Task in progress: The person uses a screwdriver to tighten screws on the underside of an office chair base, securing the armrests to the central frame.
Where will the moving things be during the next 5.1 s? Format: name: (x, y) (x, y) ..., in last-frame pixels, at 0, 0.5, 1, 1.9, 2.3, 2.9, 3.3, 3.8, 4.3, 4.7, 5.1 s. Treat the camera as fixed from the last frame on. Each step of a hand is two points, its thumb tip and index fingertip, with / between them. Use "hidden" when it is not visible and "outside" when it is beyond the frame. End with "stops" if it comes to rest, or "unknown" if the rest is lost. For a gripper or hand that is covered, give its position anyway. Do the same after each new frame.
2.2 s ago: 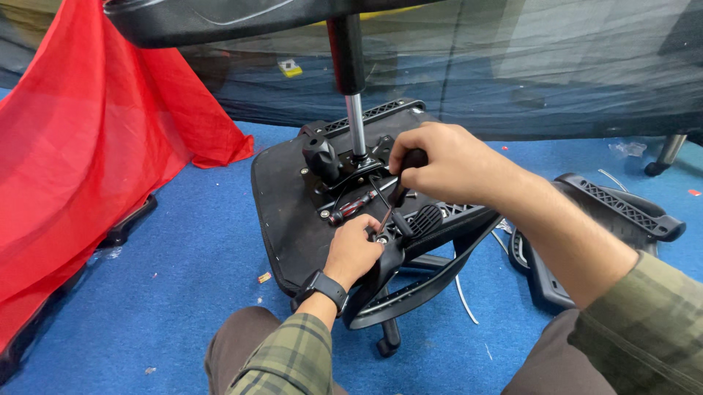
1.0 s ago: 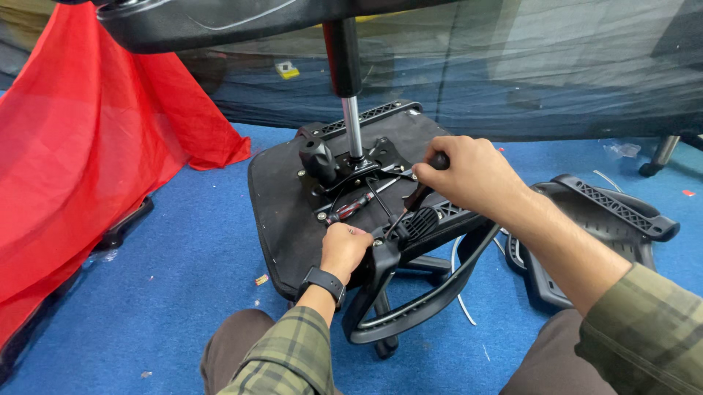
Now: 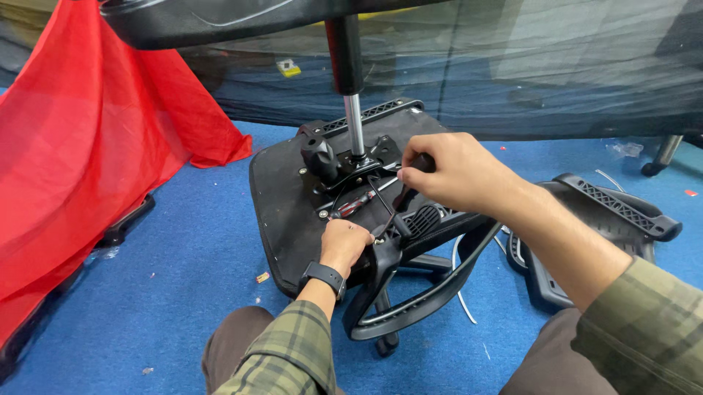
black-handled screwdriver: (406, 195) (389, 198) (383, 201) (393, 205) (404, 204) (396, 209) (401, 204) (400, 203) (402, 199) (408, 189) (405, 196)
right hand: (404, 174)/(411, 169) (382, 195)/(376, 169) (382, 204)/(366, 186) (374, 182)/(410, 162) (385, 196)/(387, 162) (376, 202)/(398, 181) (404, 189)/(409, 176) (399, 200)/(394, 173) (403, 190)/(407, 167) (408, 174)/(416, 160) (397, 182)/(410, 171)

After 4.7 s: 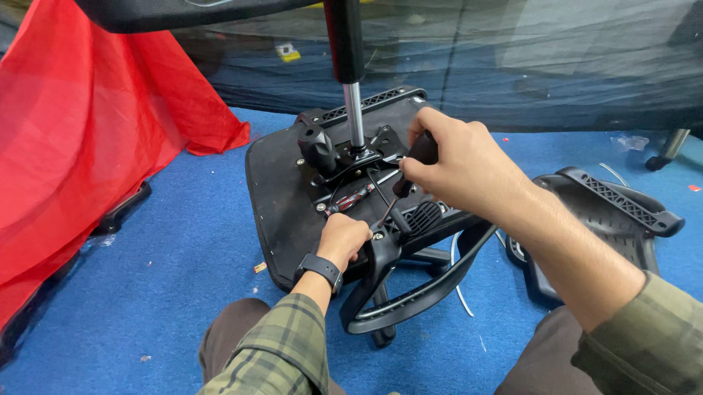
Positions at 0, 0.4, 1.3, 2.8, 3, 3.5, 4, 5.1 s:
black-handled screwdriver: (408, 180) (404, 186) (390, 194) (392, 196) (387, 201) (384, 199) (390, 200) (395, 196)
right hand: (408, 164)/(417, 150) (397, 172)/(411, 161) (379, 181)/(377, 158) (382, 183)/(370, 162) (367, 183)/(370, 137) (385, 204)/(365, 180) (378, 199)/(382, 171) (396, 192)/(397, 178)

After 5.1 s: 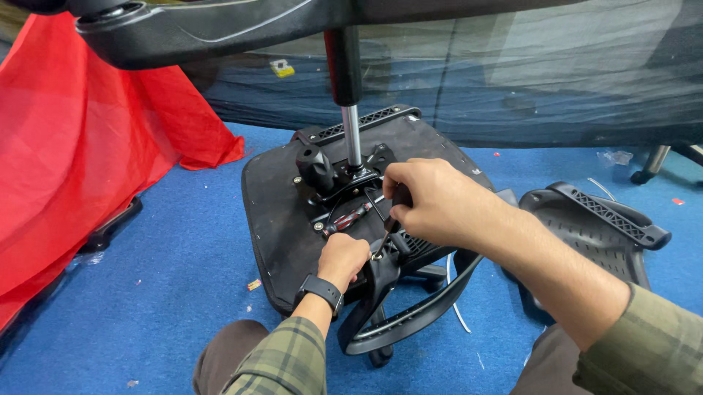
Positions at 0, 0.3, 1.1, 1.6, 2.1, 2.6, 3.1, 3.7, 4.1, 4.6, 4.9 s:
black-handled screwdriver: (394, 217) (393, 221) (377, 215) (385, 216) (389, 214) (390, 219) (387, 219) (390, 220) (385, 217) (392, 220) (392, 217)
right hand: (396, 214)/(396, 200) (377, 206)/(407, 186) (369, 216)/(351, 191) (372, 221)/(357, 195) (367, 210)/(396, 176) (381, 215)/(399, 189) (382, 224)/(383, 193) (381, 233)/(377, 208) (363, 217)/(380, 210) (380, 209)/(401, 197) (408, 216)/(386, 199)

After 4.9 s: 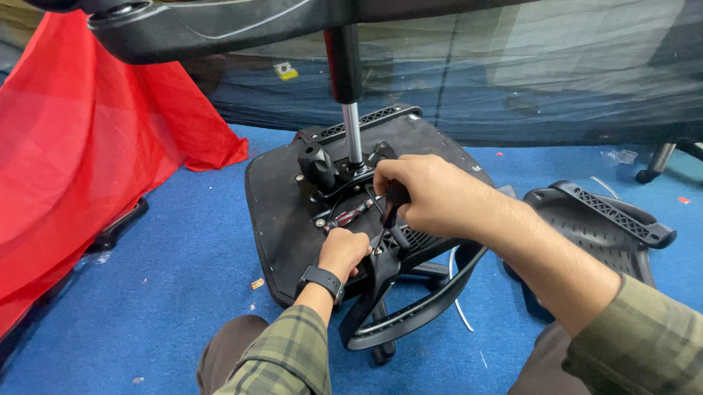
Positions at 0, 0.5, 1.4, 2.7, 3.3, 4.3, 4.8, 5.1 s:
right hand: (407, 210)/(385, 194) (399, 221)/(383, 214) (358, 199)/(381, 183) (377, 214)/(371, 198) (370, 223)/(364, 186) (366, 192)/(398, 190) (379, 216)/(377, 200) (375, 200)/(402, 191)

